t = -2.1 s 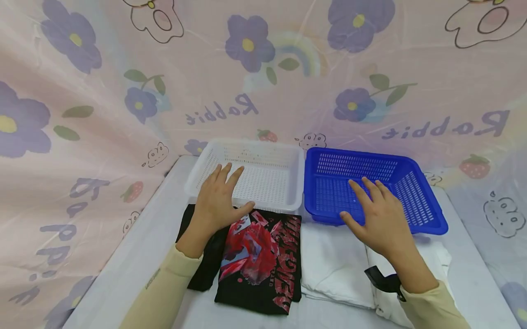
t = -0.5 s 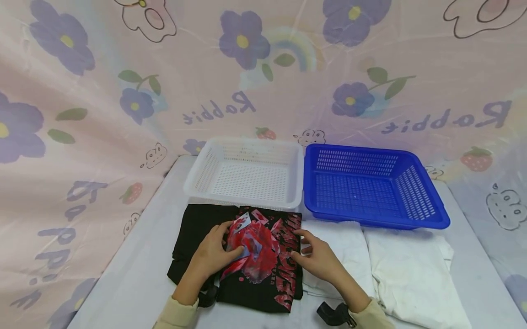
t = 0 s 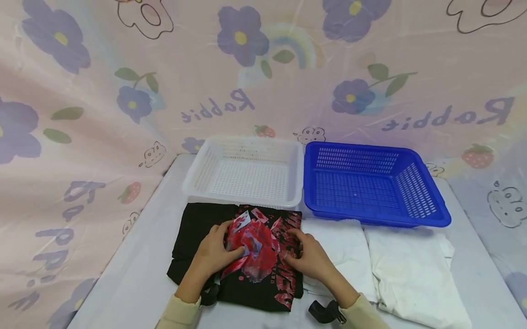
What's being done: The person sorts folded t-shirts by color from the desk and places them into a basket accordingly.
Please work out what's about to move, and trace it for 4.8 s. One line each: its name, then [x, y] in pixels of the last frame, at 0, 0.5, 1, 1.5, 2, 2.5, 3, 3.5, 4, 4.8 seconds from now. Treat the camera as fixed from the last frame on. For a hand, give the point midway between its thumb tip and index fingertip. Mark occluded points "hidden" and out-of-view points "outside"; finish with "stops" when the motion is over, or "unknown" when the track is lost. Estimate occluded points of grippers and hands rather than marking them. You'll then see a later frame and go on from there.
black t-shirt with red print: [262, 257] [263, 256] [263, 257] [263, 257] [262, 257] [262, 257] [262, 258] [263, 263] [264, 259] [261, 189]
left hand: [240, 236] [243, 241] [245, 241] [246, 242] [245, 243] [247, 242] [247, 244] [247, 248] [243, 242] [238, 180]
right hand: [288, 245] [285, 248] [284, 250] [285, 249] [281, 251] [279, 250] [278, 252] [281, 257] [283, 252] [283, 183]

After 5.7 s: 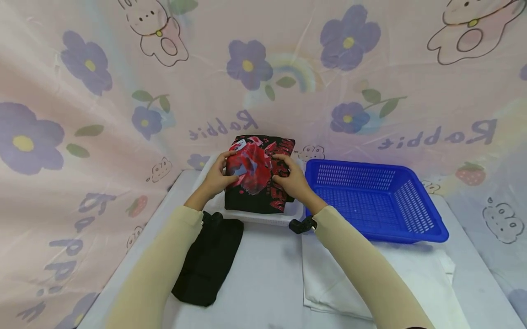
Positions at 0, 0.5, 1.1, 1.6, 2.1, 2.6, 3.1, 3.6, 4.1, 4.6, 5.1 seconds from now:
black t-shirt with red print: [259, 174] [259, 181] [253, 182] [250, 183] [251, 184] [252, 184] [256, 187] stops
left hand: [239, 164] [240, 173] [234, 180] [232, 183] [232, 186] [232, 189] [229, 181] [224, 180] [213, 198] [190, 222] [190, 238]
right hand: [275, 166] [274, 177] [269, 185] [268, 191] [270, 193] [271, 196] [271, 189] [266, 189] [264, 201] [249, 226] [235, 249]

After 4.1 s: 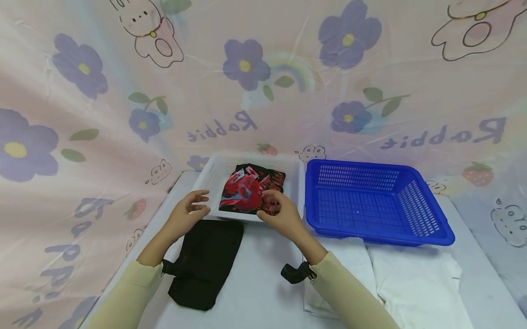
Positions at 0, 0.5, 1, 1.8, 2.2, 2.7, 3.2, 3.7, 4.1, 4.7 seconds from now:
plain black t-shirt: [207, 261] [207, 261] [207, 261] [207, 264] [210, 268] [210, 269] [206, 267] [204, 255] [220, 225] [244, 180]
left hand: [210, 200] [188, 225] [188, 241] [198, 246] [204, 248] [203, 251] [197, 249] [194, 240] [207, 211] [232, 165]
right hand: [262, 204] [246, 229] [233, 252] [224, 254] [224, 259] [226, 260] [222, 258] [220, 246] [236, 215] [261, 171]

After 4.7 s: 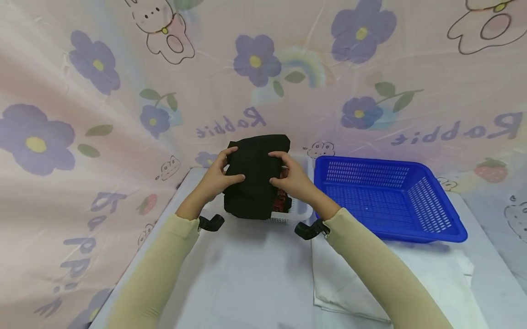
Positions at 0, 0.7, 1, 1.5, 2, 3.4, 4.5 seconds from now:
left hand: [243, 161] [249, 159] [249, 168] [249, 178] [250, 183] [241, 171] [285, 216]
right hand: [271, 167] [276, 162] [275, 170] [272, 181] [274, 187] [283, 179] [322, 207]

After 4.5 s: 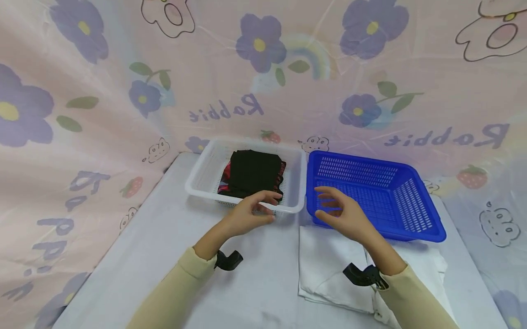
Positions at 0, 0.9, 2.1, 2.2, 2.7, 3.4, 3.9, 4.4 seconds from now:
white folded t-shirt: [334, 266] [334, 266] [333, 262] [333, 262] [332, 264] [329, 266] [343, 244] [357, 199]
left hand: [281, 210] [307, 253] [319, 260] [320, 261] [320, 261] [317, 260] [322, 244] [336, 193]
right hand: [318, 202] [358, 255] [348, 262] [347, 261] [345, 264] [344, 266] [366, 246] [381, 201]

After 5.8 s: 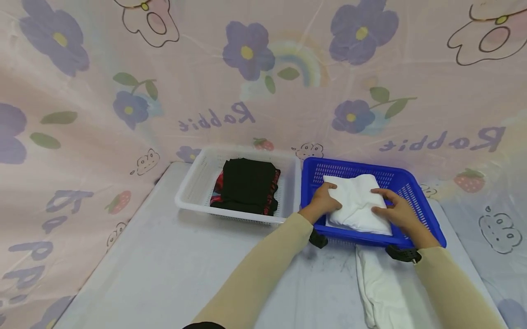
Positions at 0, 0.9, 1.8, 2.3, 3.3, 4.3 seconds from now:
left hand: [343, 197] [342, 207] [345, 201] [356, 187] [385, 261] [374, 281]
right hand: [376, 199] [375, 211] [381, 203] [390, 199] [427, 260] [433, 298]

